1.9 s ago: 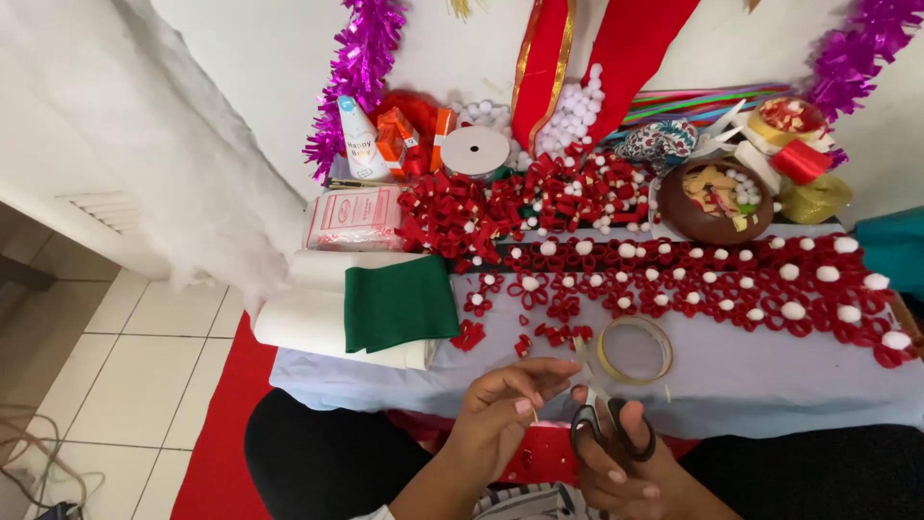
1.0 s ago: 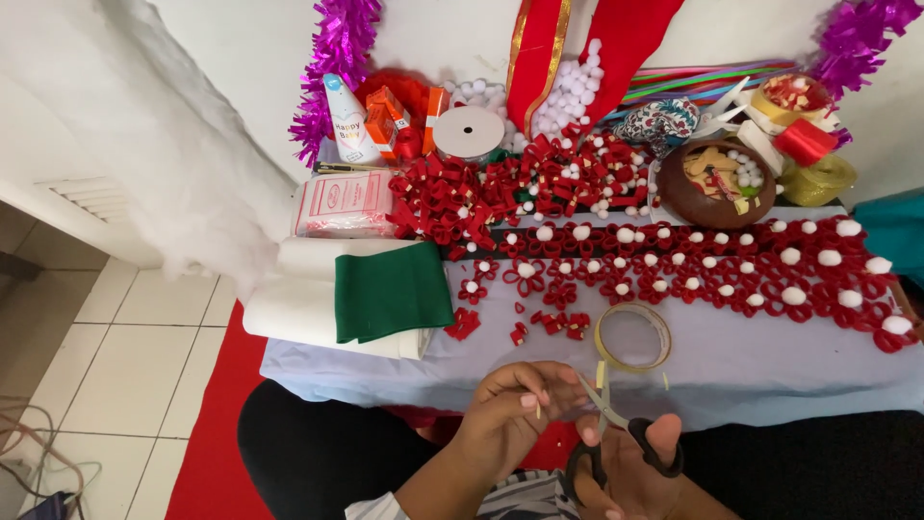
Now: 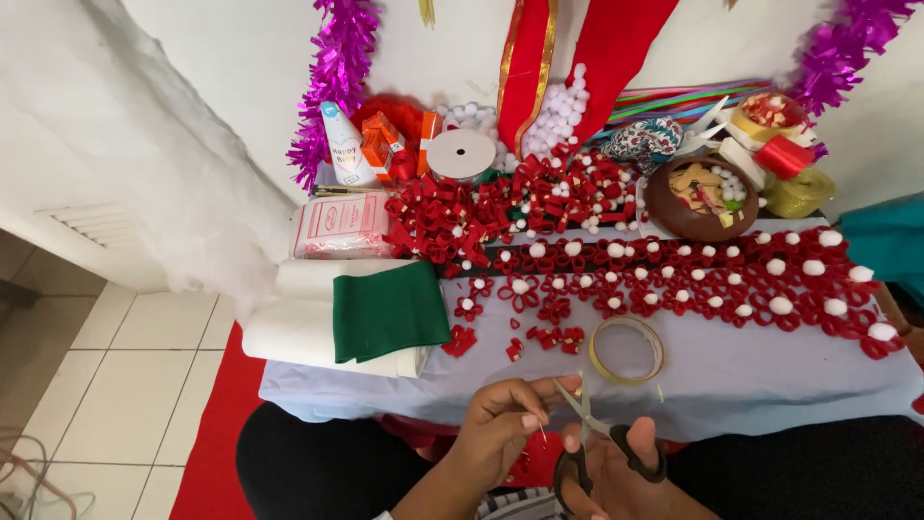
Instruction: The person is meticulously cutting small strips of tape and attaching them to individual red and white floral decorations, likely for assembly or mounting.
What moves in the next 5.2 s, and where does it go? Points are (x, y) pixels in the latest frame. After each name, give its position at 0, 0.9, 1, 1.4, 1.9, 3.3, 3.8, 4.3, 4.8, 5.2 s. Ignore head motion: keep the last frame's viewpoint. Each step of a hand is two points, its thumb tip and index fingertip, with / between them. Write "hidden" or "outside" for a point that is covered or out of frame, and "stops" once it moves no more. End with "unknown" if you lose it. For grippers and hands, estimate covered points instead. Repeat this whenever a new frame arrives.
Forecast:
black-handled scissors: (596, 433) (597, 431) (598, 430) (597, 428) (593, 430) (561, 448) (557, 446) (556, 446) (561, 427) (563, 423)
small strip of tape: (543, 430) (536, 425) (536, 424) (537, 427) (525, 418) (494, 406) (497, 408) (497, 408) (501, 375) (535, 376)
small strip of tape: (582, 384) (584, 379) (583, 378) (583, 378) (580, 377) (517, 393) (516, 399) (517, 399) hidden hidden
left hand: (537, 422)/(537, 422) (531, 418)/(534, 420) (530, 416)/(532, 417) (531, 420)/(531, 421) (522, 412)/(521, 415) (486, 398)/(486, 400) (486, 400)/(488, 403) (485, 400)/(488, 403) (488, 369)/(497, 372) (527, 381)/(536, 375)
right hand: (650, 417)/(573, 444) (651, 416)/(574, 440) (650, 415)/(573, 437) (652, 414)/(574, 437) (649, 413)/(572, 437) (545, 485)/(541, 450) (543, 481)/(537, 453) (541, 477)/(536, 452) (545, 463)/(540, 422) (544, 457)/(546, 410)

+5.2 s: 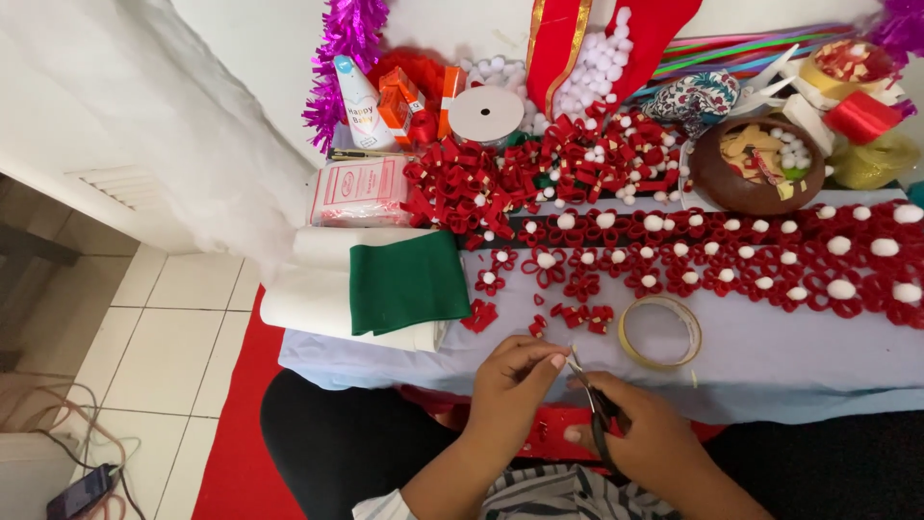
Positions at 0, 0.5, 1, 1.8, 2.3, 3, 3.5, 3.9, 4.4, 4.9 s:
black-handled scissors: (593, 404) (589, 427) (586, 422) (581, 426) (588, 414) (636, 433) (620, 428) (623, 427) (615, 431) (692, 422)
small strip of tape: (567, 357) (573, 369) (576, 380) (575, 384) (564, 375) (588, 377) (578, 378) (576, 374) (573, 374) (521, 352)
left hand: (559, 363)/(568, 356) (556, 368)/(561, 361) (580, 387)/(569, 373) (573, 388)/(567, 377) (555, 376)/(557, 371) (601, 394)/(629, 391) (591, 382)/(624, 390) (593, 386)/(620, 382) (582, 383)/(605, 383) (520, 350)/(546, 350)
right hand: (573, 438)/(576, 390) (587, 437)/(555, 431) (577, 427)/(557, 432) (567, 435)/(554, 437) (571, 432)/(565, 430) (698, 426)/(601, 456) (672, 419)/(588, 448) (680, 417)/(589, 451) (672, 426)/(581, 446) (658, 466)/(639, 395)

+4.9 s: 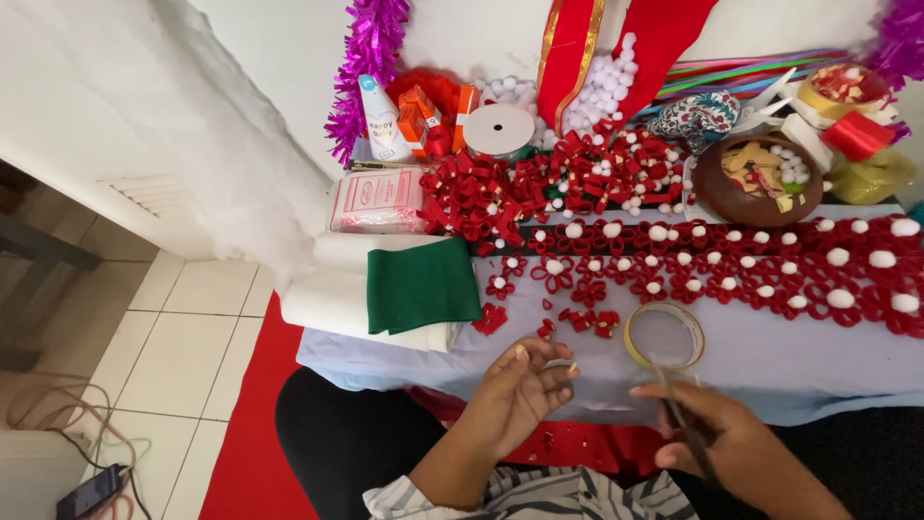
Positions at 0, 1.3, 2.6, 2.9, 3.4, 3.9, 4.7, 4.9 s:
black-handled scissors: (683, 422) (700, 378) (646, 353) (612, 335) (624, 340) stops
small strip of tape: (521, 351) (539, 366) (453, 302) (450, 305) (447, 306) (453, 307) (441, 300) (441, 300)
left hand: (520, 349)/(545, 350) (537, 362)/(560, 354) (447, 294)/(478, 286) (446, 298)/(477, 289) (447, 301)/(474, 291) (450, 301)/(477, 291) (439, 292)/(468, 281) (437, 292)/(467, 283)
right hand: (650, 463)/(634, 398) (675, 419)/(688, 333) (679, 388)/(679, 367) (627, 344)/(625, 330) (534, 316)/(554, 302) (535, 309)/(555, 309) (511, 315)/(525, 313) (510, 324)/(504, 319)

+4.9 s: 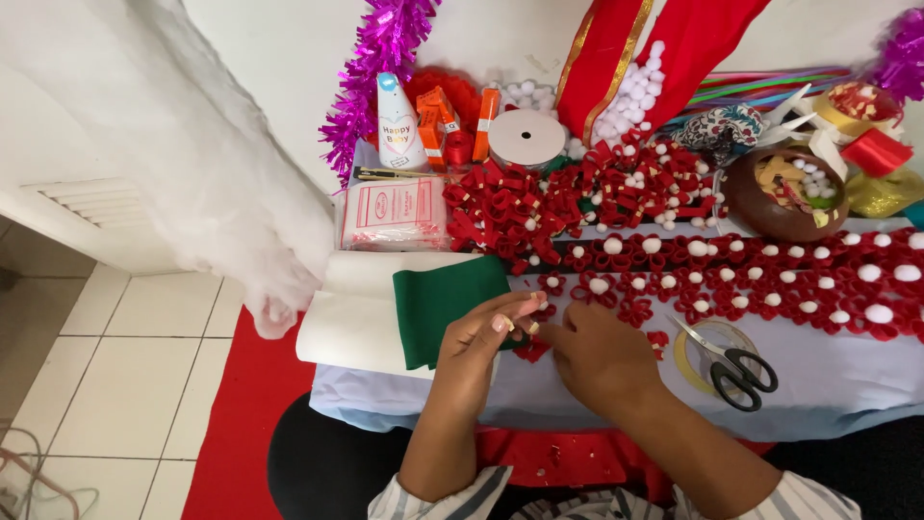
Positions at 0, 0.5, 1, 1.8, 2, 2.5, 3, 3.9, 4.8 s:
small strip of tape: (508, 324) (510, 320) (513, 320) (517, 317) (521, 317) (522, 320) (507, 315) (515, 333) (532, 340)
small red ribbon piece: (531, 348) (531, 348) (531, 348) (531, 348) (531, 348) (531, 348) (571, 359) (601, 341) (625, 335)
left hand: (507, 315)/(536, 303) (510, 313)/(537, 300) (511, 315)/(538, 299) (515, 311)/(541, 299) (521, 312)/(544, 299) (522, 313)/(545, 299) (505, 312)/(542, 284) (519, 328)/(555, 307) (534, 336)/(562, 318)
right hand: (561, 342)/(550, 336) (559, 342)/(547, 341) (551, 341)/(555, 330) (593, 336)/(587, 333) (616, 332)/(615, 327) (570, 346)/(571, 341) (573, 360)/(572, 360) (616, 341)/(603, 331) (633, 338)/(642, 301)

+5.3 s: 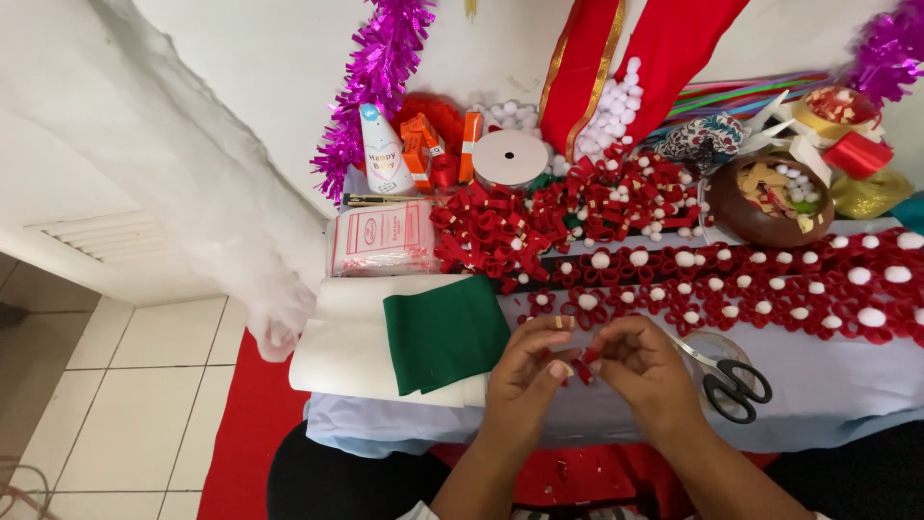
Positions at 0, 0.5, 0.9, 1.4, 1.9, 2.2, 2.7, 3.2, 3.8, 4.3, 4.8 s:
small red ribbon piece: (591, 357) (583, 363) (577, 364) (569, 374) (572, 375) (581, 367) (590, 375) (571, 374) (569, 358) (593, 366) (591, 373)
left hand: (564, 367)/(568, 338) (574, 362)/(561, 324) (571, 359)/(551, 323) (569, 357)/(538, 325) (570, 360)/(540, 327) (577, 362)/(548, 329) (581, 367)/(552, 328) (570, 361)/(542, 332) (558, 351)/(546, 325) (582, 372)/(593, 364) (587, 378)/(589, 370)
right hand: (599, 371)/(604, 337) (586, 382)/(596, 340) (579, 389)/(591, 344) (574, 383)/(589, 342) (575, 382)/(587, 340) (589, 374)/(593, 358) (604, 371)/(606, 358) (594, 403)/(574, 386) (599, 386)/(577, 377) (626, 391)/(607, 379) (624, 390)/(606, 380)

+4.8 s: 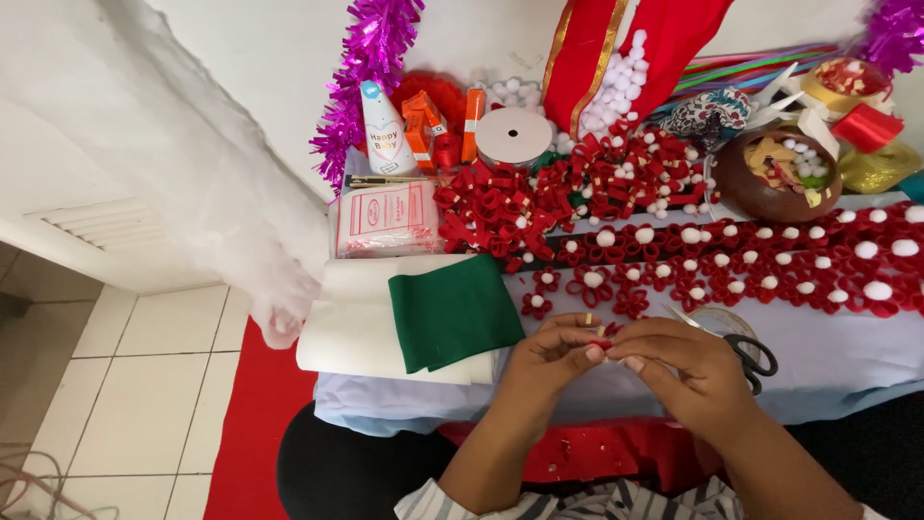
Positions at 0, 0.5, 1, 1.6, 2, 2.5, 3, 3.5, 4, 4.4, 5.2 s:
small red ribbon piece: (601, 345) (602, 347) (605, 353) (606, 350) (603, 346) (601, 345) (605, 347) (605, 345) (605, 342) (617, 334) (606, 339)
left hand: (596, 353)/(598, 345) (594, 349)/(598, 347) (605, 364)/(603, 354) (606, 359)/(604, 353) (607, 357)/(603, 349) (604, 355)/(598, 345) (610, 358)/(602, 348) (609, 354)/(603, 346) (615, 358)/(608, 346) (613, 354)/(612, 337) (604, 353)/(602, 337)
right hand: (632, 364)/(614, 354) (632, 343)/(632, 323) (624, 354)/(620, 341) (623, 358)/(621, 348) (620, 364)/(617, 354) (624, 363)/(616, 346) (622, 359)/(620, 345) (622, 357)/(621, 346) (623, 348)/(624, 339) (629, 341)/(632, 328) (622, 346)/(621, 332)

